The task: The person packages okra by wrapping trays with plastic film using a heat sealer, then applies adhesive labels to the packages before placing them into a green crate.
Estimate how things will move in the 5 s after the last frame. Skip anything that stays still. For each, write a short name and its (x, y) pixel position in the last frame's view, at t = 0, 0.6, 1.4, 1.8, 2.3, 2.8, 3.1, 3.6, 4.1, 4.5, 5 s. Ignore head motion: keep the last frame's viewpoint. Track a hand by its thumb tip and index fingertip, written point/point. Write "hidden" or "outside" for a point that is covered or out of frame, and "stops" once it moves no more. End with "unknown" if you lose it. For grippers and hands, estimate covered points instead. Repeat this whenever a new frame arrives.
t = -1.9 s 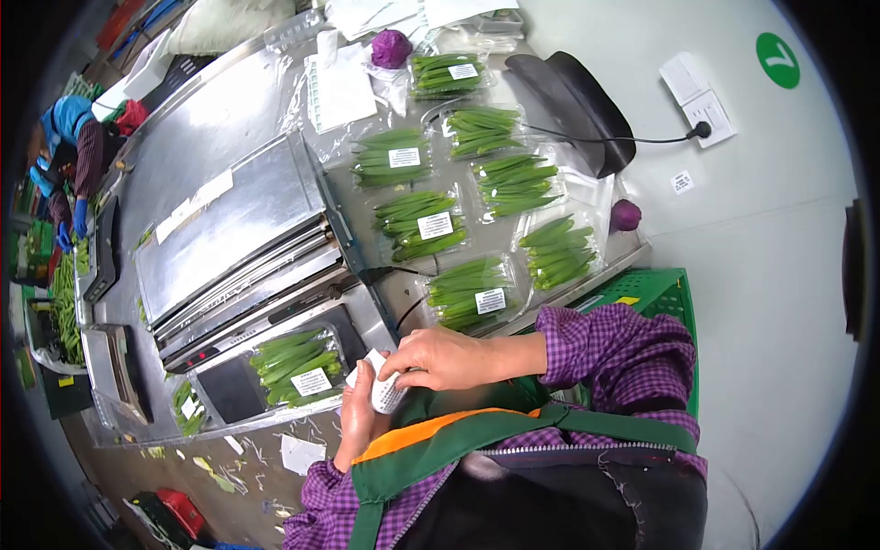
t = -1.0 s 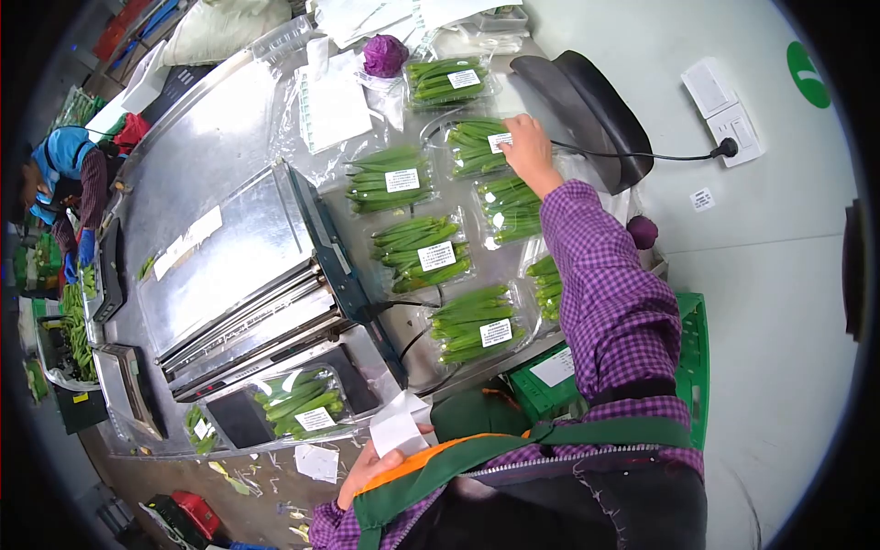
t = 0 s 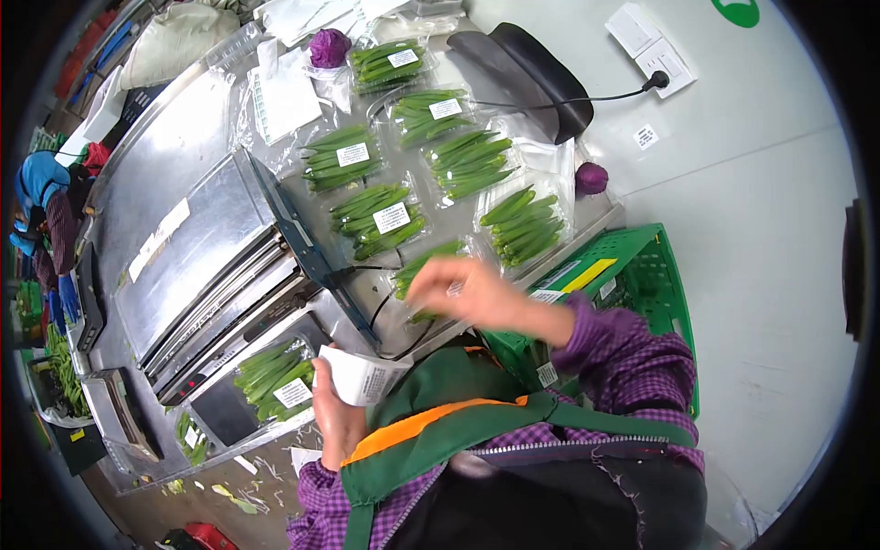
white label strip: (360, 377) (384, 386) (365, 372) (384, 382) (415, 390) (382, 384) (384, 393) (399, 390) (425, 365) (412, 347) (401, 334)
white printed label: (451, 286) (483, 159) stops
left hand: (319, 359)/(341, 347) (390, 391)/(409, 384) (352, 355)/(372, 348) (366, 365)/(392, 371) (421, 413)/(428, 408) (354, 391)/(370, 384) (352, 393)/(367, 388) (407, 425)/(378, 394) (411, 363)/(420, 357) (394, 330)/(404, 327) (388, 314)/(391, 315)
right hand: (427, 301)/(418, 297) (488, 160)/(489, 145) (426, 373)/(415, 365) (554, 226)/(558, 219) (540, 229)/(543, 218) (392, 411)/(378, 397) (384, 419)/(373, 413) (409, 410)/(404, 404) (475, 440)/(479, 415) (518, 456)/(518, 449) (508, 478)/(504, 479)

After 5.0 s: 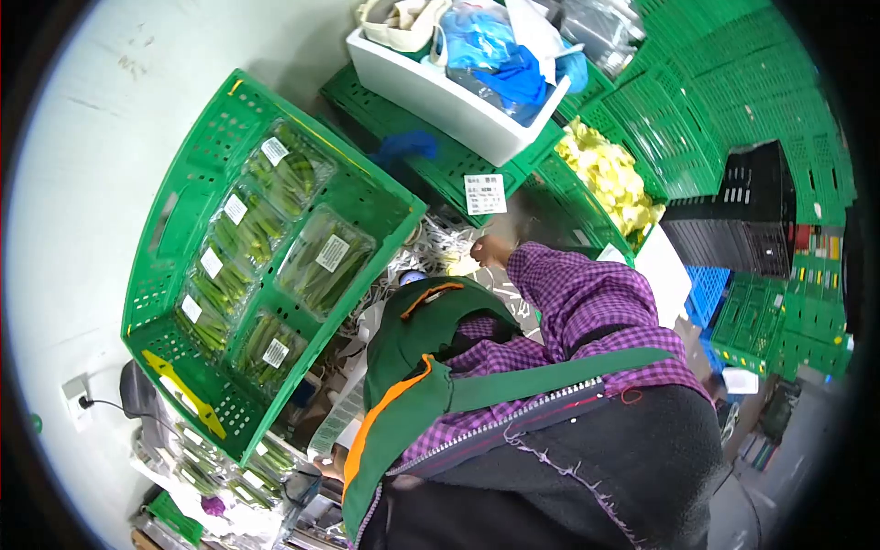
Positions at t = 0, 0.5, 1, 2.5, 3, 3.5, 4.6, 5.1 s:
left hand: (310, 458)/(314, 450) (319, 472)/(321, 458) (374, 470)/(378, 462) (448, 469)/(448, 467) (473, 474)/(472, 471) (548, 418)/(550, 414) (414, 432)/(422, 431) (400, 413)/(405, 414)
right hand: (471, 255)/(475, 257) (452, 273)/(453, 271) (366, 335)/(362, 333) (398, 401)/(392, 398) (427, 434)/(421, 432) (432, 452)/(427, 448) (515, 344)/(514, 336) (468, 313)/(466, 307)

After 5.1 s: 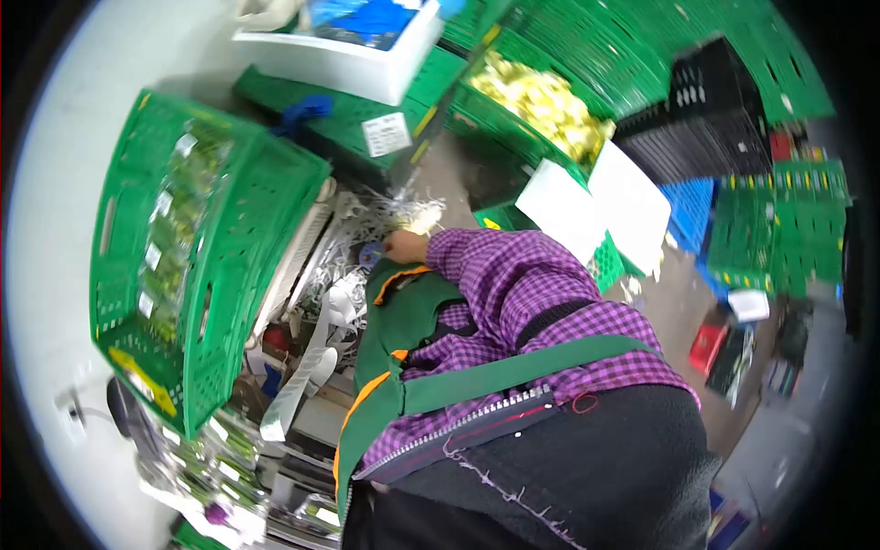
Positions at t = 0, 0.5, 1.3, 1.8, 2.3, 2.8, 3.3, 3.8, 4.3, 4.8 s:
sheet of small green stickers: (561, 209) (561, 209) (392, 246) (280, 488) (297, 545) (367, 533) outside outside outside outside
small oval sticker: hidden hidden hidden hidden (326, 499) (324, 529) stops
left hand: (354, 380)/(361, 381) (354, 380)/(358, 380) (375, 381)/(368, 369) (321, 474)/(313, 452) (325, 499)/(317, 485) (407, 518)/(395, 508) (435, 523)/(419, 505) (447, 529)/(430, 514) (478, 541)/(461, 534) (472, 516)/(482, 529)
right hand: (393, 256)/(393, 252) (524, 234)/(515, 240) (408, 259)/(400, 271) (341, 441)/(348, 447) (318, 489)/(315, 501) (320, 527)/(321, 526) (318, 528)/(319, 525) (323, 524)/(316, 518) (395, 548)/outside (396, 538)/(395, 547)

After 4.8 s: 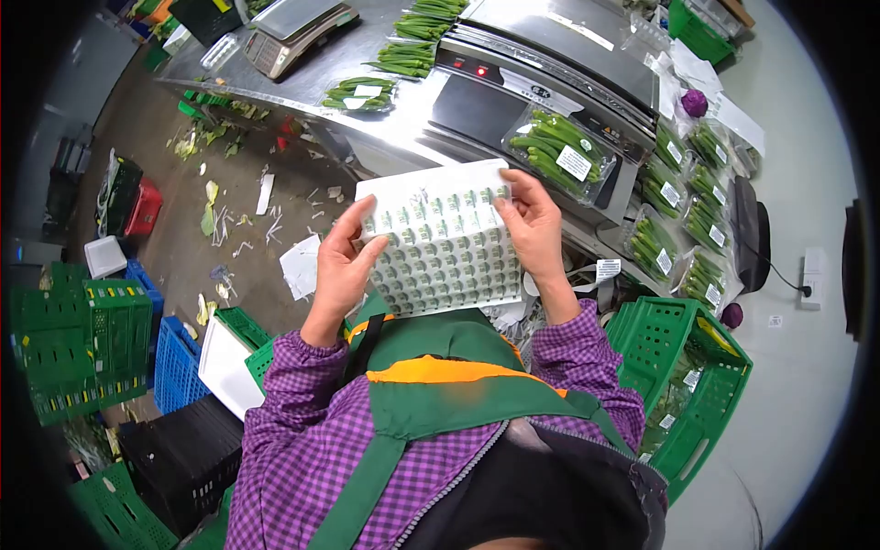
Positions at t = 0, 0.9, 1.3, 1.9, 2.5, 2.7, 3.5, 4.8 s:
sheet of small green stickers: (441, 238) (299, 127) (291, 118) (302, 138) (300, 132) (308, 122) (532, 273) (677, 332)
small oval sticker: hidden hidden (334, 90) (343, 90) (368, 77) (368, 77) hidden hidden
left hand: (386, 242)/(369, 197) (273, 108)/(275, 111) (274, 103)/(275, 107) (282, 114)/(285, 119) (279, 116)/(280, 119) (287, 104)/(288, 107) (538, 202)/(534, 205) (698, 283)/(696, 281)
right hand: (499, 201)/(503, 172) (342, 100)/(348, 102) (331, 92)/(335, 86) (347, 84)/(351, 85) (375, 77)/(384, 71) (350, 81)/(351, 79) (566, 300)/(573, 298) (653, 393)/(656, 402)

